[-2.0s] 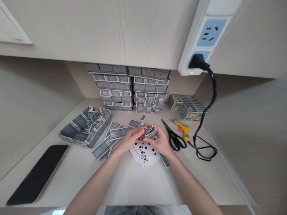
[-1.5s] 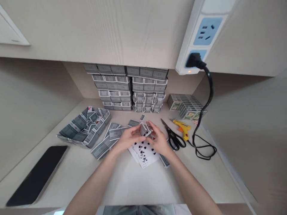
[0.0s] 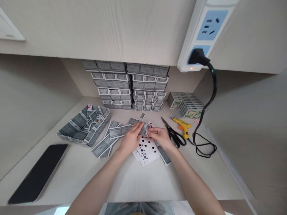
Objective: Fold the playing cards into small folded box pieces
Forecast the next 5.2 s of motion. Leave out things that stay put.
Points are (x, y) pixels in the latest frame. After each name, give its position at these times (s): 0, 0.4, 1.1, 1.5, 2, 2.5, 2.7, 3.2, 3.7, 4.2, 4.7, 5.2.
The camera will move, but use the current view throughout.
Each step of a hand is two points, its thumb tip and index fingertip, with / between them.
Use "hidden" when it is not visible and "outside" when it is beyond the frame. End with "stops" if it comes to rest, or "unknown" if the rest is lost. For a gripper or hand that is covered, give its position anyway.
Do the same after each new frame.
folded grey-backed card piece: (144, 130) (145, 131) (146, 132) (145, 131) (145, 130) (144, 129) (143, 129) (148, 129) (148, 133) (152, 136) (128, 121) (127, 127)
left hand: (138, 135)/(144, 123) (140, 136)/(146, 123) (142, 138)/(147, 124) (142, 137)/(146, 123) (142, 136)/(145, 124) (141, 134)/(143, 121) (140, 134)/(143, 121) (144, 137)/(148, 124) (147, 138)/(150, 125) (154, 143)/(154, 127) (131, 125)/(127, 116) (127, 126)/(124, 118)
right hand: (147, 133)/(147, 131) (149, 133)/(149, 132) (149, 135)/(149, 134) (150, 134)/(148, 133) (148, 132)/(149, 134) (147, 132)/(145, 127) (146, 135)/(144, 126) (146, 135)/(145, 132) (149, 129)/(154, 138) (154, 127)/(154, 134) (150, 130)/(150, 134) (146, 140)/(149, 137)

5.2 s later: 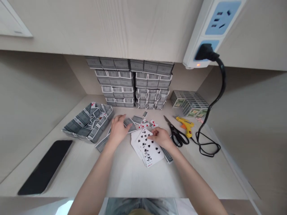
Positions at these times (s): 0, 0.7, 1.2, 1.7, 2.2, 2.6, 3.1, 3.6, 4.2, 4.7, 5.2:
pair of spade playing cards: (153, 148) (156, 120) (159, 118) (145, 126) (145, 130) (145, 129) (148, 125) (149, 125) (151, 124) (148, 127) (148, 128)
left hand: (130, 124)/(127, 115) (149, 155)/(152, 134) (147, 136)/(148, 127) (138, 123)/(136, 120) (140, 127)/(137, 121) (142, 128)/(138, 121) (141, 125)/(142, 118) (76, 152)/(55, 149) (84, 147)/(76, 140) (144, 129)/(141, 126) (144, 126)/(143, 131)
right hand: (148, 137)/(151, 135) (161, 121)/(163, 128) (160, 123)/(163, 122) (151, 127)/(149, 127) (146, 131)/(147, 133) (146, 131)/(147, 134) (150, 127)/(149, 131) (151, 127)/(151, 131) (153, 126)/(153, 131) (151, 130)/(151, 133) (150, 130)/(151, 134)

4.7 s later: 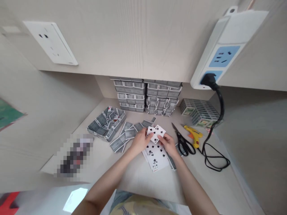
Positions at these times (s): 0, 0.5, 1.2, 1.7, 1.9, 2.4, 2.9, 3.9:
left hand: (152, 135)/(149, 132) (152, 133)/(151, 137) (151, 132)/(151, 137) (152, 131)/(152, 135) (152, 131)/(151, 136) (152, 131)/(150, 138) (151, 133)/(148, 140) (155, 135)/(151, 136)

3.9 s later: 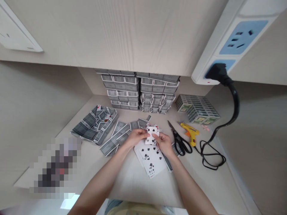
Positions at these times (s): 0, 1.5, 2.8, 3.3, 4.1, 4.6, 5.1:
left hand: (150, 135)/(146, 136) (145, 131)/(144, 139) (147, 134)/(145, 139) (149, 136)/(147, 140) (151, 138)/(146, 144) (153, 139)/(150, 144) (153, 141)/(149, 146)
right hand: (153, 135)/(154, 140) (151, 138)/(156, 146) (156, 135)/(154, 134) (158, 135)/(154, 133) (156, 135)/(154, 132) (160, 132)/(151, 130) (160, 133)/(150, 132)

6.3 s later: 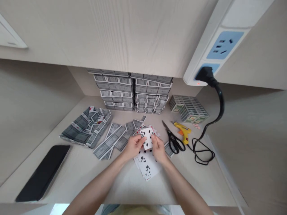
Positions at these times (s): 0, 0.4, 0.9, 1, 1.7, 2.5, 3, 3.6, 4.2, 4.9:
pair of spade playing cards: (147, 138) (145, 137) (147, 139) (148, 139) (143, 138) (145, 142) (144, 140) (147, 143) (144, 144) (143, 145)
left hand: (146, 138)/(142, 146) (145, 137)/(144, 140) (144, 136)/(144, 133) (145, 137)/(145, 133) (140, 133)/(141, 129) (141, 135)/(141, 136) (141, 134)/(142, 129) (142, 136)/(145, 134) (138, 137)/(143, 137) (143, 137)/(140, 143)
right hand: (152, 136)/(150, 143) (149, 137)/(147, 140) (152, 137)/(150, 133) (153, 136)/(151, 132) (150, 136)/(147, 134) (150, 136)/(148, 135) (149, 136)/(146, 129) (151, 136)/(150, 136) (152, 135)/(148, 133) (147, 138)/(148, 141)

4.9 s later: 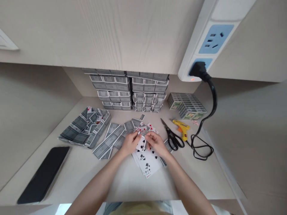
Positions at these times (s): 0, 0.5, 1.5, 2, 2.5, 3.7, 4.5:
pair of spade playing cards: (142, 143) (142, 147) (146, 135) (144, 134) (144, 135) (146, 134) (143, 139)
left hand: (141, 135)/(139, 142) (145, 138)/(140, 145) (146, 137)/(141, 137) (144, 134)/(140, 137) (145, 139)/(140, 140) (141, 132)/(142, 134) (138, 134)/(140, 133)
right hand: (146, 137)/(147, 139) (144, 141)/(145, 144) (150, 133)/(149, 135) (149, 134)/(150, 136) (149, 134)/(149, 132) (149, 132)/(147, 130) (147, 135)/(146, 135)

